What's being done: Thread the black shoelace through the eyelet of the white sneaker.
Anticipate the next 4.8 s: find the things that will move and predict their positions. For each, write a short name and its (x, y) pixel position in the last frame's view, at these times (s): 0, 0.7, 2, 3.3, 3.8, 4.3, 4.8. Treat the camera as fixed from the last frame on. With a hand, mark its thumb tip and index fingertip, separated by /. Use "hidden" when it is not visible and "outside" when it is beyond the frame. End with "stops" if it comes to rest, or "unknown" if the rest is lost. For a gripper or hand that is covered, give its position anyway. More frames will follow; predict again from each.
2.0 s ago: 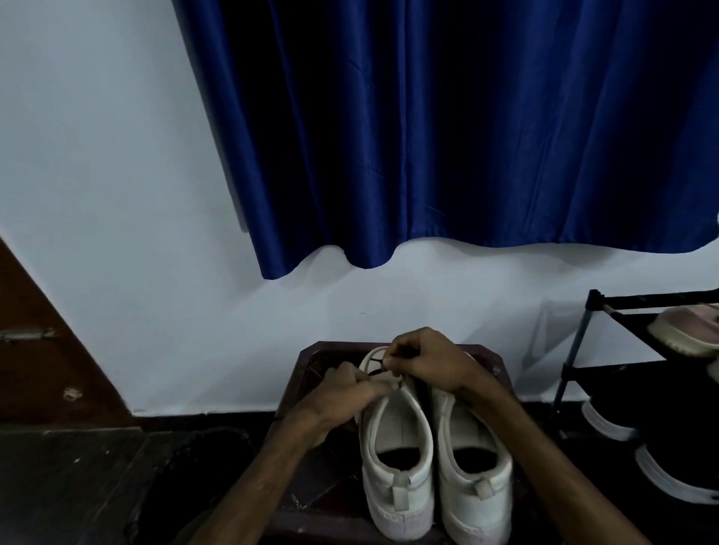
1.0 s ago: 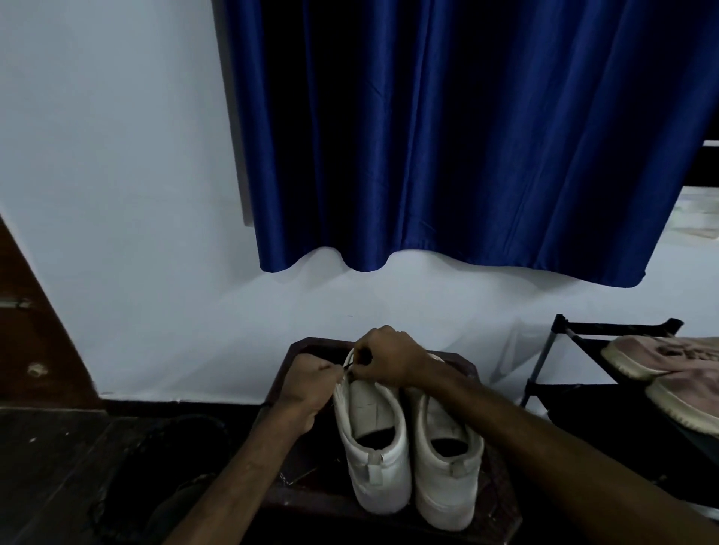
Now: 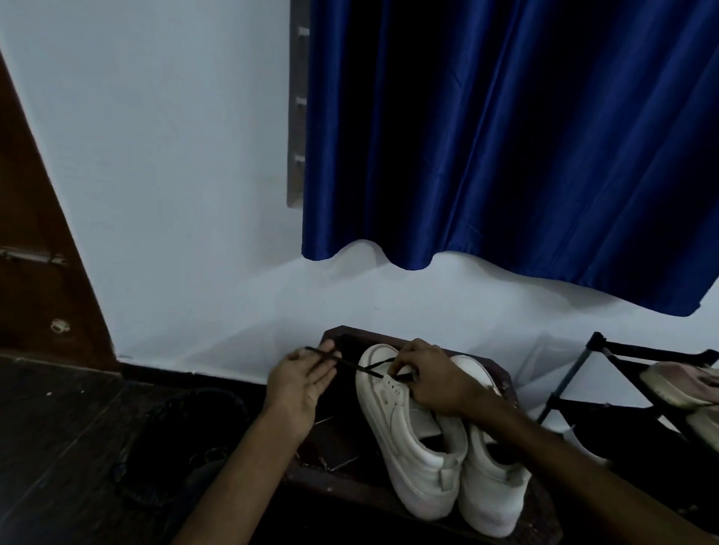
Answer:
black shoelace: (365, 367) (382, 367) (385, 375) (394, 303) (404, 256) (516, 87) (526, 64)
left hand: (312, 355)/(316, 353) (337, 353)/(337, 368) (302, 283)/(318, 294) outside outside outside outside
right hand: (404, 381)/(387, 375) (419, 380)/(421, 369) (411, 361)/(428, 379) (466, 169)/(477, 184) outside outside outside

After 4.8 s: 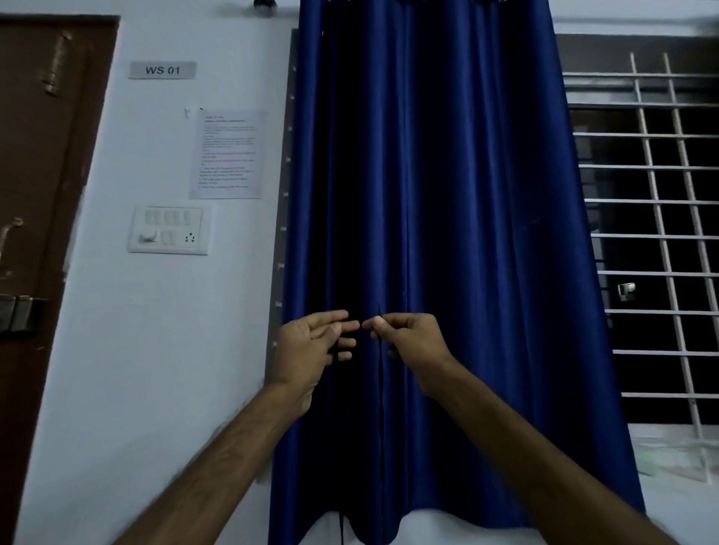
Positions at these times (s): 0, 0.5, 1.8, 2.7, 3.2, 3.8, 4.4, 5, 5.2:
black shoelace: (380, 427) (386, 433) (391, 521) (387, 510) outside outside outside outside outside
left hand: (339, 325)/(344, 313) (357, 318)/(357, 318) (372, 318)/(367, 316) (371, 307)/(368, 306) (298, 346)/(301, 349) outside outside outside outside
right hand: (376, 318)/(366, 323) (386, 292)/(384, 296) (388, 303)/(384, 307) (383, 304)/(377, 304) (440, 315)/(430, 315) outside outside outside outside

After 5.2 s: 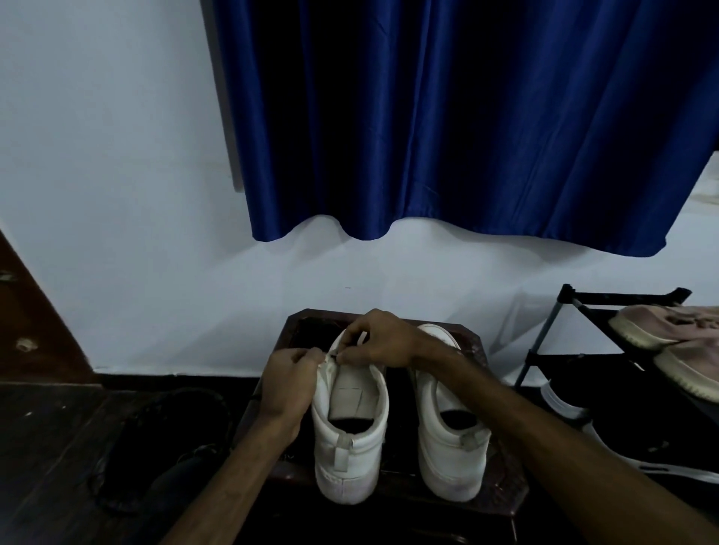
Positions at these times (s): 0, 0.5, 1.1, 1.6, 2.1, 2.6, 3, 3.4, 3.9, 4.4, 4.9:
white sneaker: (349, 414) (377, 415) stops
black shoelace: (338, 353) (348, 357) (338, 367) (345, 363) (361, 360) (323, 356) (345, 367) (329, 377) (347, 393) (316, 366) (272, 285)
left hand: (323, 351)/(320, 371) (348, 361)/(351, 360) (318, 374)/(320, 379) (330, 367)/(329, 369) (356, 364)/(353, 357) (221, 319)/(229, 325) (337, 373)/(326, 379) (291, 396)/(267, 435) (345, 466)/(319, 499) (333, 485)/(311, 500) (358, 497)/(344, 494)
right hand: (339, 357)/(340, 355) (350, 358)/(360, 356) (367, 383)/(359, 367) (358, 379)/(376, 361) (363, 377)/(377, 376) (360, 379)/(378, 374) (363, 377)/(378, 373) (363, 376)/(378, 372) (361, 377)/(372, 360) (315, 386)/(315, 366) (295, 214)/(289, 215)

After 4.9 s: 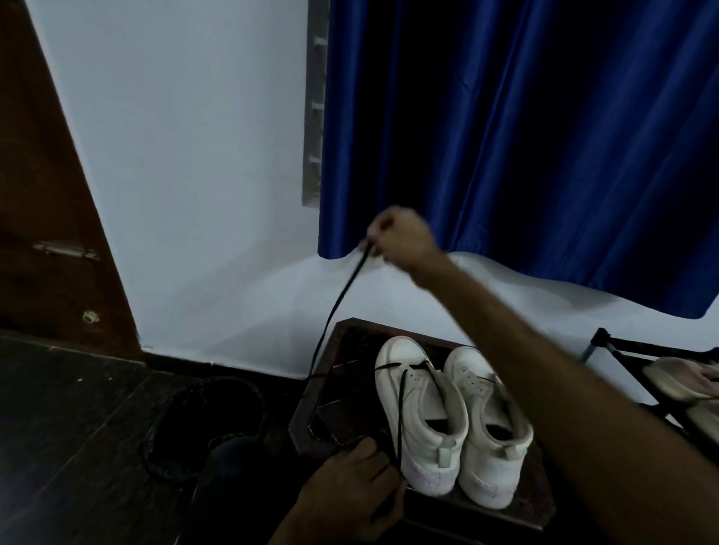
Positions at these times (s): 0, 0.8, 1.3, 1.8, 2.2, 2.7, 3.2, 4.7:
white sneaker: (421, 416) (421, 416) (421, 416) (430, 416) (429, 415) (429, 416) (417, 419) (403, 420)
white sneaker: (489, 425) (489, 425) (489, 425) (489, 425) (489, 425) (489, 425) (489, 425) (512, 433)
black shoelace: (348, 292) (396, 329) (401, 365) (423, 364) (428, 363) (427, 364) (431, 364) (426, 380)
left hand: (403, 486)/(389, 484) (368, 360)/(365, 357) (405, 309)/(417, 321) (426, 363)/(430, 368) (428, 359)/(417, 378) (434, 354)/(428, 362) (431, 368)/(428, 371) (425, 396)/(424, 389)
right hand: (373, 235)/(371, 236) (407, 259)/(407, 257) (415, 314)/(416, 319) (452, 372)/(441, 371) (452, 371)/(440, 368) (453, 370)/(441, 367) (445, 373)/(441, 380) (477, 399)/(491, 362)

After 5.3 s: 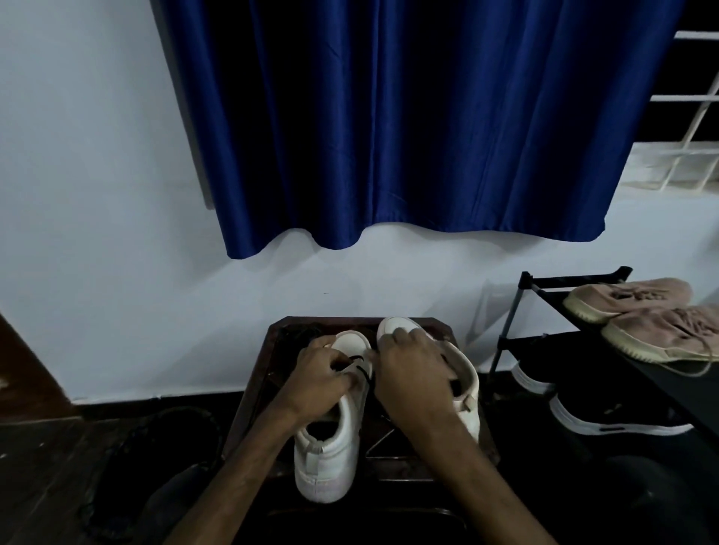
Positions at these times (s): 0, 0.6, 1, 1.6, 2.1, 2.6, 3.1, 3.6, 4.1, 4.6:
black shoelace: (361, 366) (359, 366) (357, 368) (349, 361) (347, 360) (348, 363) (339, 365) (350, 324) (394, 284) (363, 346)
left hand: (360, 377)/(359, 373) (364, 376)/(359, 367) (362, 380)/(343, 339) (372, 371)/(324, 328) (365, 370)/(321, 324) (365, 369)/(319, 328) (305, 370)/(316, 379) (376, 258)/(402, 278) (323, 267)/(331, 306) (361, 318)/(326, 345)
right hand: (377, 376)/(393, 369) (371, 366)/(376, 364) (387, 394)/(383, 385) (373, 372)/(368, 363) (371, 369)/(366, 361) (372, 372)/(366, 363) (370, 369)/(373, 363) (368, 221)/(362, 192) (427, 267)/(420, 256) (350, 314)/(348, 332)

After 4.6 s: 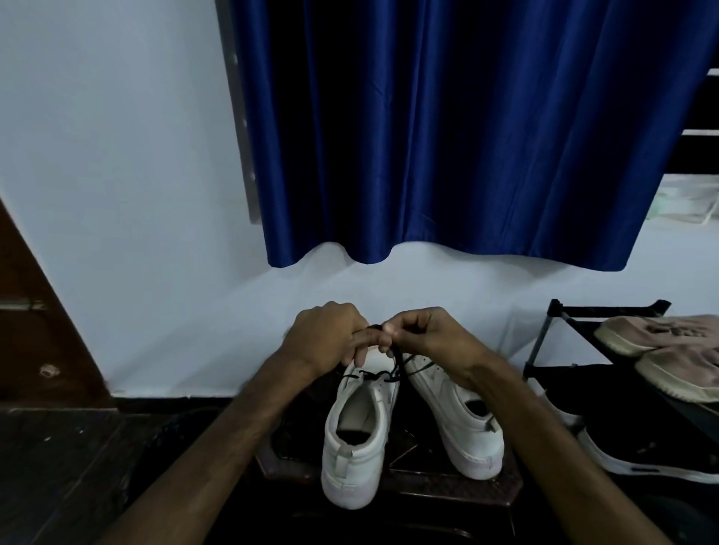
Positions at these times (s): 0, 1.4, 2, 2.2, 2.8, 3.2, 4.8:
white sneaker: (361, 427) (361, 423) (379, 416) (378, 416) (363, 417) (366, 416) (369, 418)
black shoelace: (393, 360) (362, 367) (354, 371) (350, 372) (356, 376) (355, 377) (337, 395)
left hand: (394, 333)/(359, 356) (336, 383)/(342, 384) (338, 366)/(356, 380) (346, 376)/(354, 382) (347, 382)/(340, 388) (346, 395)/(345, 393) (330, 494)/(322, 529)
right hand: (383, 329)/(381, 345) (355, 371)/(354, 376) (354, 369)/(360, 380) (349, 369)/(364, 383) (359, 388)/(380, 375) (367, 391)/(380, 376) (344, 362)/(348, 352)

